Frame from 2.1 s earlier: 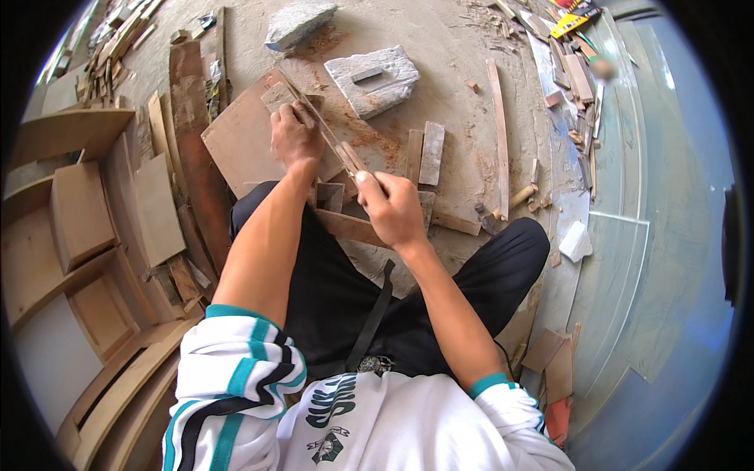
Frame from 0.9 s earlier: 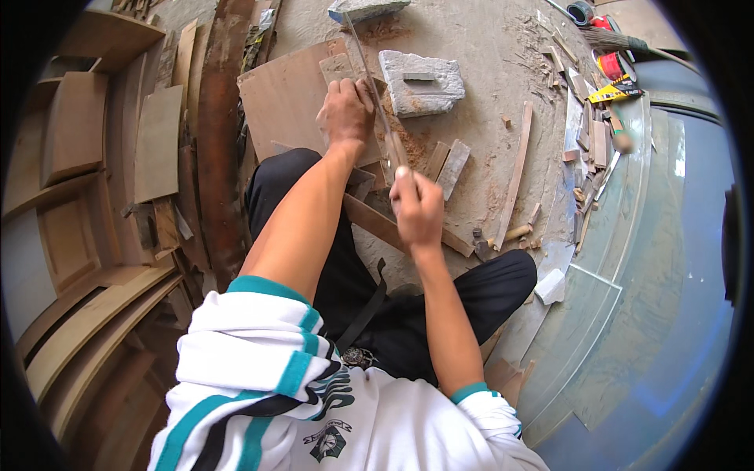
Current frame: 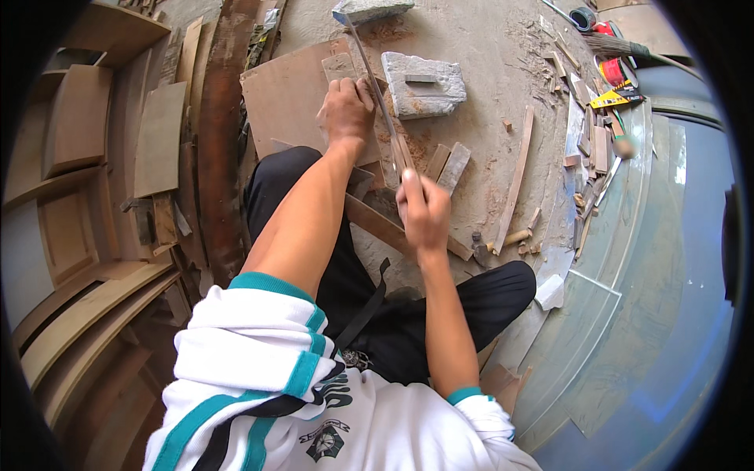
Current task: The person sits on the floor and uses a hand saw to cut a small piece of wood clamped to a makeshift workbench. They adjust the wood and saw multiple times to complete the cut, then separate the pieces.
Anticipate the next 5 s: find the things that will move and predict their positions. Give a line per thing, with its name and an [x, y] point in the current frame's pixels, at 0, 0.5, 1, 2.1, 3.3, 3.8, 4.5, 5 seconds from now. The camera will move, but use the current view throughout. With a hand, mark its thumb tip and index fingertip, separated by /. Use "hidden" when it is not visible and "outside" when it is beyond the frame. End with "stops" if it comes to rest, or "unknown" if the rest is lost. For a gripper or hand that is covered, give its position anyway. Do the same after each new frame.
hand saw with wooden handle: [384, 110] [391, 154] [400, 193] [384, 110] [395, 161] [391, 140] [397, 183] [398, 182]
right hand: [409, 173]/[402, 202] [417, 234]/[410, 261] [421, 276]/[412, 302] [403, 160]/[397, 189] [408, 233]/[408, 259] [431, 203]/[409, 238] [414, 258]/[406, 267] [412, 245]/[405, 265]

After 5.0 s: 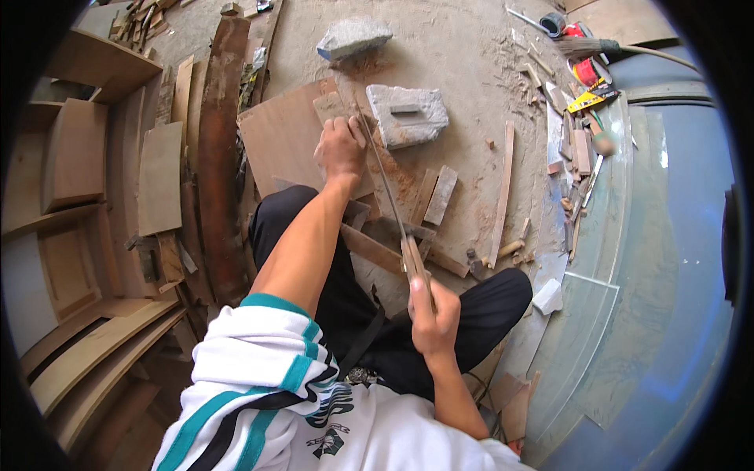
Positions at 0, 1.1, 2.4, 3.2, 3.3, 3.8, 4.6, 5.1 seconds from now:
hand saw with wooden handle: [394, 210] [365, 133] [375, 155] [387, 213] [371, 138] [374, 137] [377, 172] [375, 134]
left hand: [354, 117]/[348, 125] [349, 117]/[342, 127] [349, 117]/[341, 128] [340, 120]/[329, 131] [347, 121]/[337, 133] [351, 112]/[341, 124] stops
right hand: [412, 265]/[406, 284] [383, 174]/[387, 200] [388, 211]/[391, 230] [399, 292]/[397, 294] [377, 200]/[380, 210] [383, 182]/[383, 200] [393, 228]/[389, 236] [394, 193]/[394, 214]

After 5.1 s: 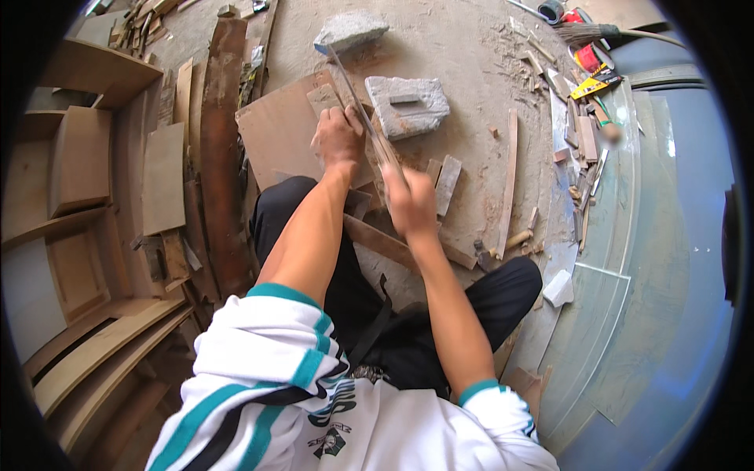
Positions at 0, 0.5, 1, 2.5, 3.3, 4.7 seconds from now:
hand saw with wooden handle: [366, 124] [366, 112] [362, 116] [367, 155] [365, 114] [361, 102]
left hand: [346, 108]/[339, 119] [352, 108]/[345, 117] [348, 112]/[342, 122] [333, 113]/[325, 126] [346, 112]/[339, 123] [349, 107]/[342, 120]
right hand: [389, 182]/[390, 204] [381, 161]/[384, 184] [378, 173]/[383, 197] [381, 217]/[381, 227] [382, 170]/[385, 196] [379, 165]/[384, 187]

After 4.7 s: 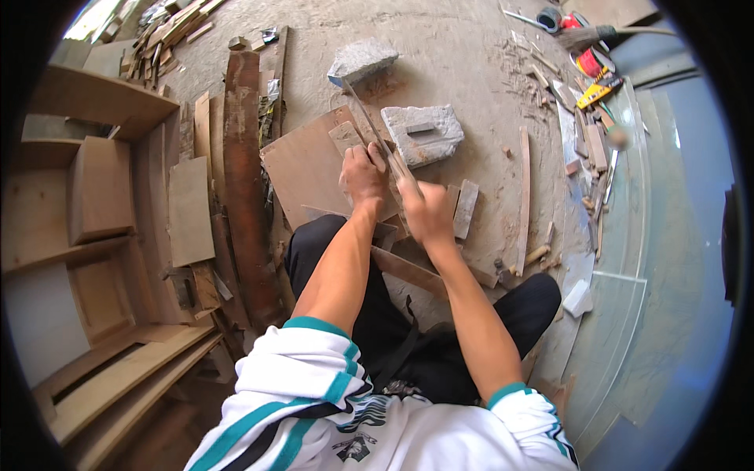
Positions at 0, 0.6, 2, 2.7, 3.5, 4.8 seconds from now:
hand saw with wooden handle: [381, 141] [376, 148] [376, 154] [414, 218] [407, 212] [382, 160]
right hand: [403, 202]/[408, 221] [388, 191]/[398, 210] [384, 185]/[391, 213] [437, 254]/[436, 276] [434, 262]/[435, 284] [411, 218]/[415, 238]

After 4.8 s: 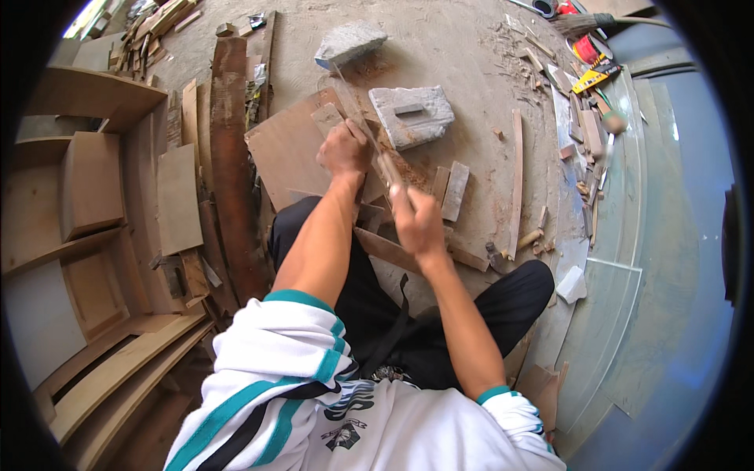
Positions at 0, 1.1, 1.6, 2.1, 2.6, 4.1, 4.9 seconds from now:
hand saw with wooden handle: [371, 139] [399, 210] [400, 204] [400, 202] [403, 216] [418, 240] [391, 186]
right hand: [401, 199]/[405, 220] [427, 274]/[424, 286] [424, 258]/[419, 269] [424, 260]/[420, 270] [427, 275]/[423, 275] [441, 296]/[435, 290] [415, 244]/[414, 251]

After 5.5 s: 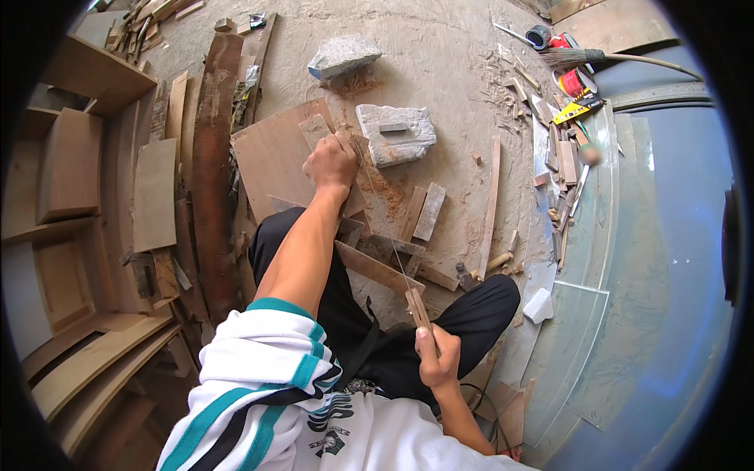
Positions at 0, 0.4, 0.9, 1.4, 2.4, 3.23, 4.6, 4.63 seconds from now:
hand saw with wooden handle: [396, 253] [387, 220] [377, 208] [386, 212] [386, 219] [373, 189] [363, 150] [362, 152]
right hand: [419, 313]/[414, 328] [409, 275]/[407, 297] [390, 255]/[391, 269] [401, 262]/[398, 276] [405, 278]/[398, 283] [387, 251]/[384, 260] [373, 188]/[379, 163] [372, 189]/[376, 164]

